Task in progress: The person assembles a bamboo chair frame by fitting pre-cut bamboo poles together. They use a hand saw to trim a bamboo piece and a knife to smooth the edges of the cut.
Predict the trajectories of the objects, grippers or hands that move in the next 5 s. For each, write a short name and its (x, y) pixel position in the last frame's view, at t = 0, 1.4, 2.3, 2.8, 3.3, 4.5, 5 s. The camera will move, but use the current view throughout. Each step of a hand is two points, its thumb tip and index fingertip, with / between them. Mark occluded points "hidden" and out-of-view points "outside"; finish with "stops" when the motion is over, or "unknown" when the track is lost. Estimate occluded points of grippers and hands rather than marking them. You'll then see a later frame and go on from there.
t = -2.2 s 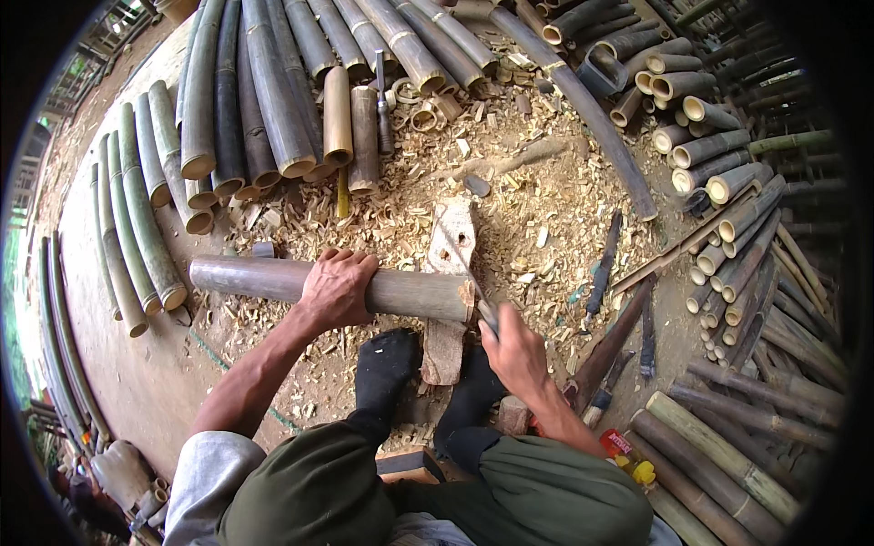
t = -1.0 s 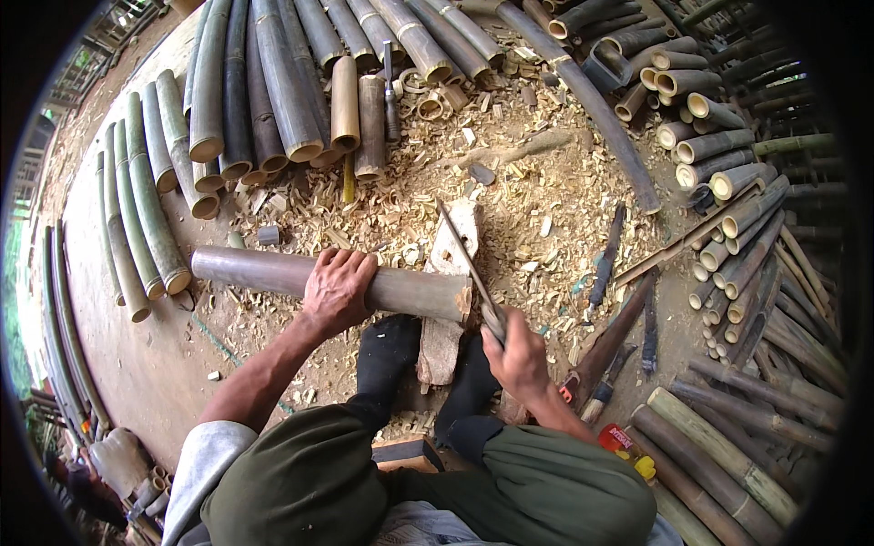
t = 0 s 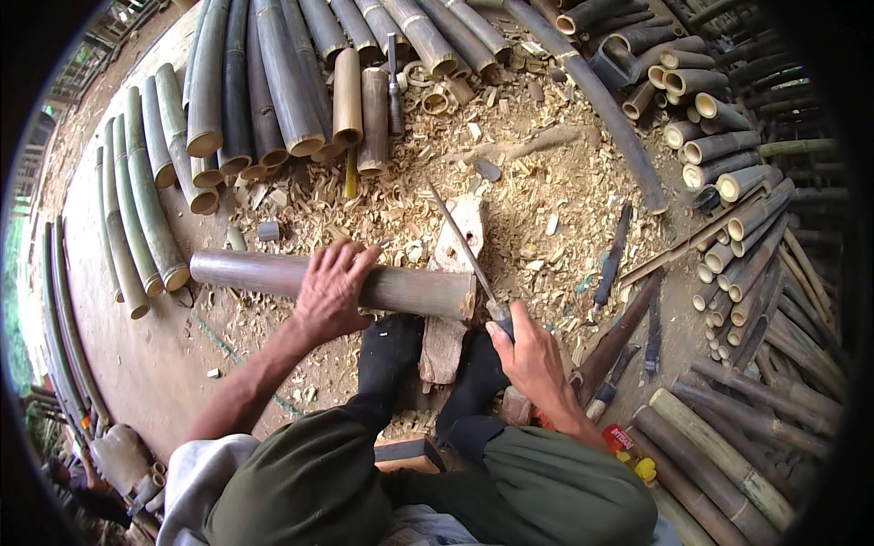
long knife with dark handle: (475, 265) (461, 266) (474, 263) (471, 251) (488, 271) (492, 277) (484, 264)
left hand: (359, 311)/(368, 253) (348, 296)/(348, 264) (350, 297)/(348, 266) (351, 297)/(348, 262) (352, 297)/(350, 259) (352, 303)/(349, 268) (354, 299)/(351, 261)

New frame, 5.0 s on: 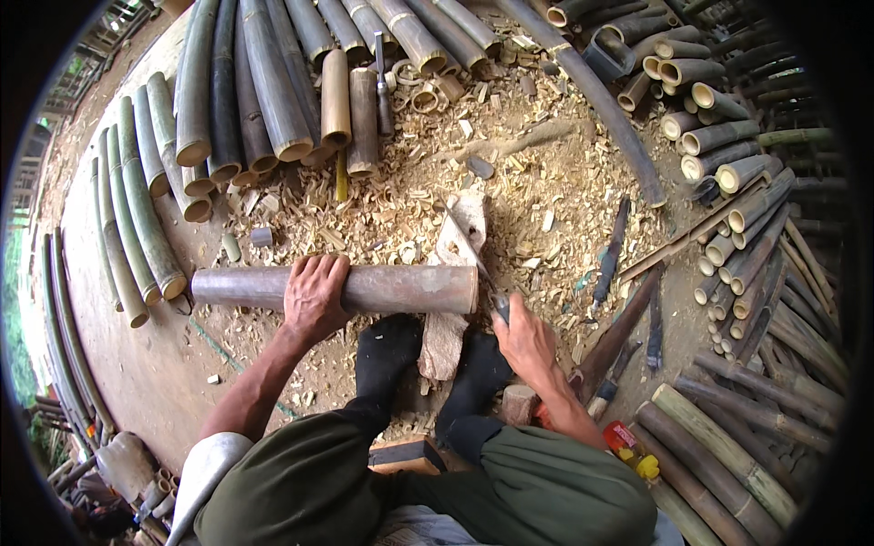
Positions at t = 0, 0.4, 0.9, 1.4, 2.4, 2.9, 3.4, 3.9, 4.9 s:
long knife with dark handle: (479, 263) (471, 260) (461, 248) (475, 243) (473, 260) (477, 255) (478, 267) (480, 265) (472, 249)
left hand: (350, 300)/(345, 263) (347, 295)/(343, 260) (343, 292)/(340, 262) (336, 319)/(341, 263) (345, 302)/(343, 270) (345, 298)/(340, 264) (342, 295)/(338, 263) (341, 294)/(338, 261) (349, 304)/(341, 272)

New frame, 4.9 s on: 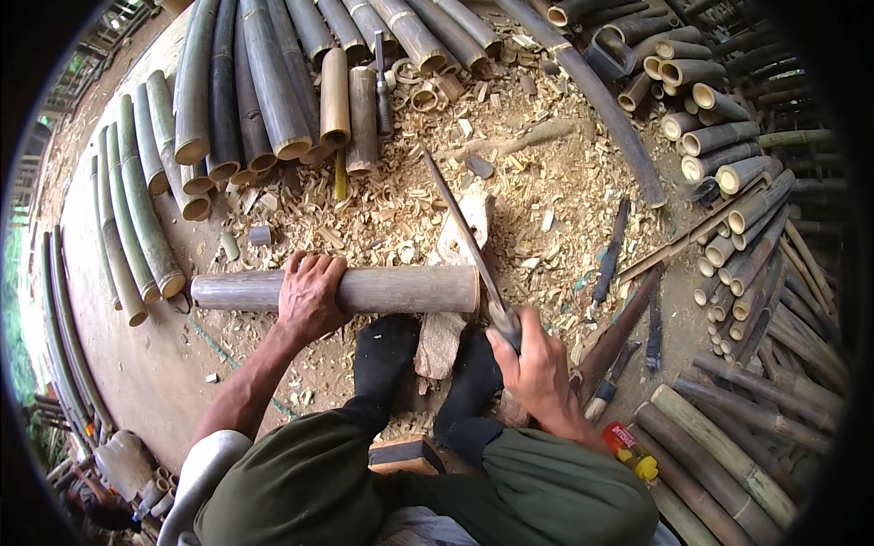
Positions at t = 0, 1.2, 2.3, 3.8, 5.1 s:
long knife with dark handle: (475, 251) (483, 254) (478, 245) (494, 261) (498, 251)
left hand: (350, 304)/(343, 271) (345, 298)/(338, 266) (342, 311)/(338, 274) (344, 299)/(338, 264) (344, 310)/(341, 253)
right hand: (495, 333)/(513, 321) (498, 332)/(516, 316) (495, 322)/(515, 310) (514, 317)/(529, 310) (512, 322)/(529, 310)

